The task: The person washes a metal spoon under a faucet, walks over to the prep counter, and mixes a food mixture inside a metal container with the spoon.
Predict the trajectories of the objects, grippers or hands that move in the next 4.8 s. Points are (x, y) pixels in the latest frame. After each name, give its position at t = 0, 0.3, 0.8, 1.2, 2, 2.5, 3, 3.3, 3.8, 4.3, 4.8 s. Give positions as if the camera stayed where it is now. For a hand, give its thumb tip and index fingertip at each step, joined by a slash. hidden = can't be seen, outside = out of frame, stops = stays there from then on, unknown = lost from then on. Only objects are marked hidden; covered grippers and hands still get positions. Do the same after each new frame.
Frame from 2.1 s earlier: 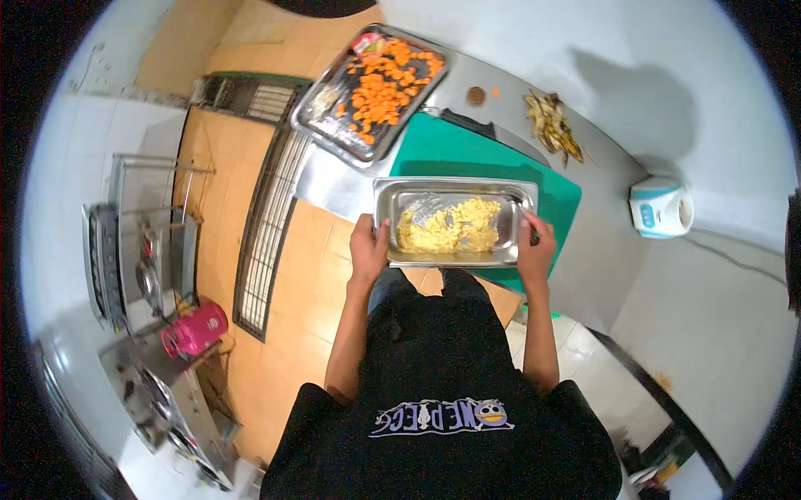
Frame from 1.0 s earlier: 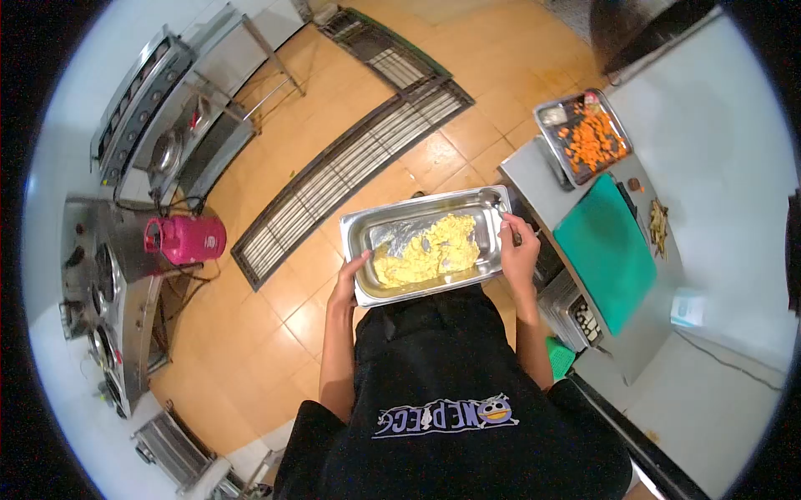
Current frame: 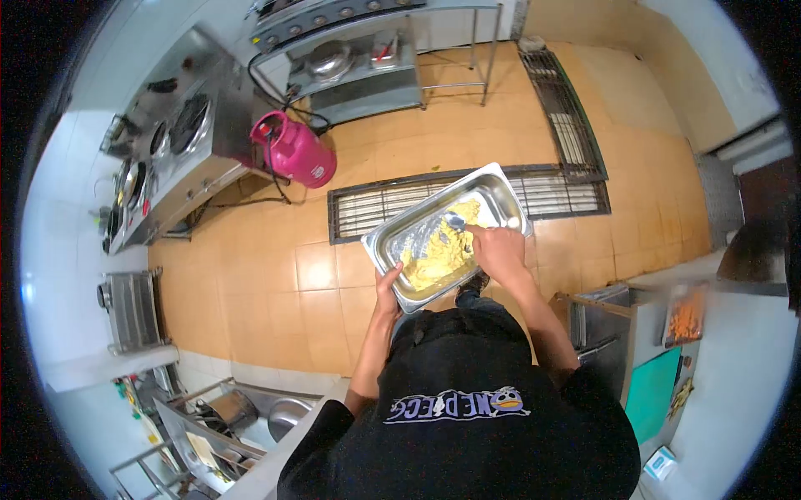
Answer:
rectangular steel pan with yellow mash: (446, 236) (351, 264) (295, 283) (256, 267) (205, 239) (175, 239) (167, 243) (161, 235) (164, 226) (156, 222) (145, 221)
metal spoon: (467, 227) (365, 259) (293, 287) (251, 267) (208, 244) (172, 238) (163, 245) (158, 230) (151, 225) (148, 225) (142, 221)
left hand: (397, 264)/(399, 251) (307, 289)/(317, 277) (261, 307)/(272, 296) (229, 293)/(240, 282) (188, 261)/(194, 247) (161, 257)/(169, 246) (155, 262)/(161, 252) (149, 255)/(156, 247) (151, 248)/(157, 241) (143, 242)/(152, 236) (136, 238)/(143, 230)
right hand: (479, 236)/(470, 229) (376, 268)/(369, 262) (301, 289)/(300, 285) (257, 268)/(257, 266) (210, 246)/(212, 245) (174, 244)/(176, 243) (164, 244)/(166, 244) (158, 231)/(161, 232) (152, 224)/(154, 224) (149, 222)/(151, 221) (142, 223)/(143, 222)

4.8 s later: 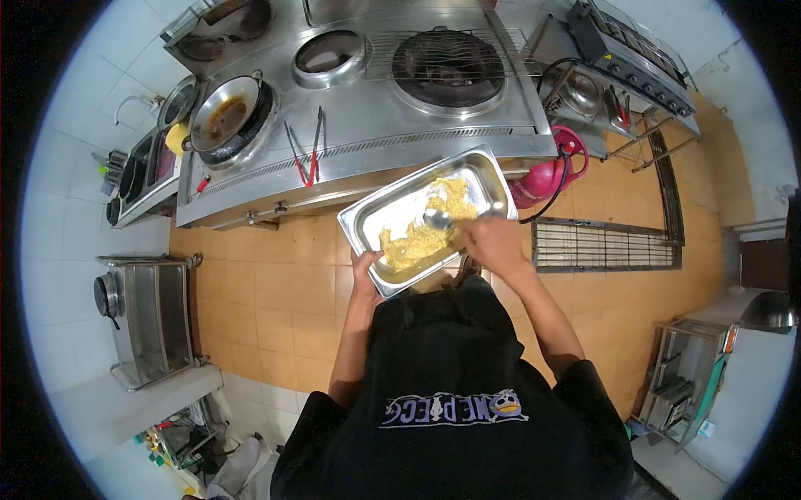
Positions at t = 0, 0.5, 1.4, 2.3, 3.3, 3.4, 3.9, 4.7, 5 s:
rectangular steel pan with yellow mash: (427, 219) (407, 219) (406, 224) (436, 201) (395, 191) (389, 190) (355, 197) (340, 174) (330, 178)
metal spoon: (451, 222) (429, 214) (420, 238) (444, 215) (429, 162) (419, 163) (355, 185) (357, 140) (343, 168)
left hand: (375, 250)/(382, 232) (358, 246)/(359, 220) (360, 248)/(361, 222) (393, 223)/(388, 197) (349, 221)/(356, 205) (340, 221)/(349, 206) (308, 229)/(310, 209) (300, 217)/(297, 209) (292, 221)/(296, 216)
right hand: (466, 231)/(461, 227) (438, 228)/(435, 223) (433, 242)/(430, 237) (457, 218)/(453, 214) (438, 173)/(434, 171) (430, 174)/(426, 170) (369, 192)/(365, 190) (370, 147)/(364, 144) (360, 169)/(350, 167)

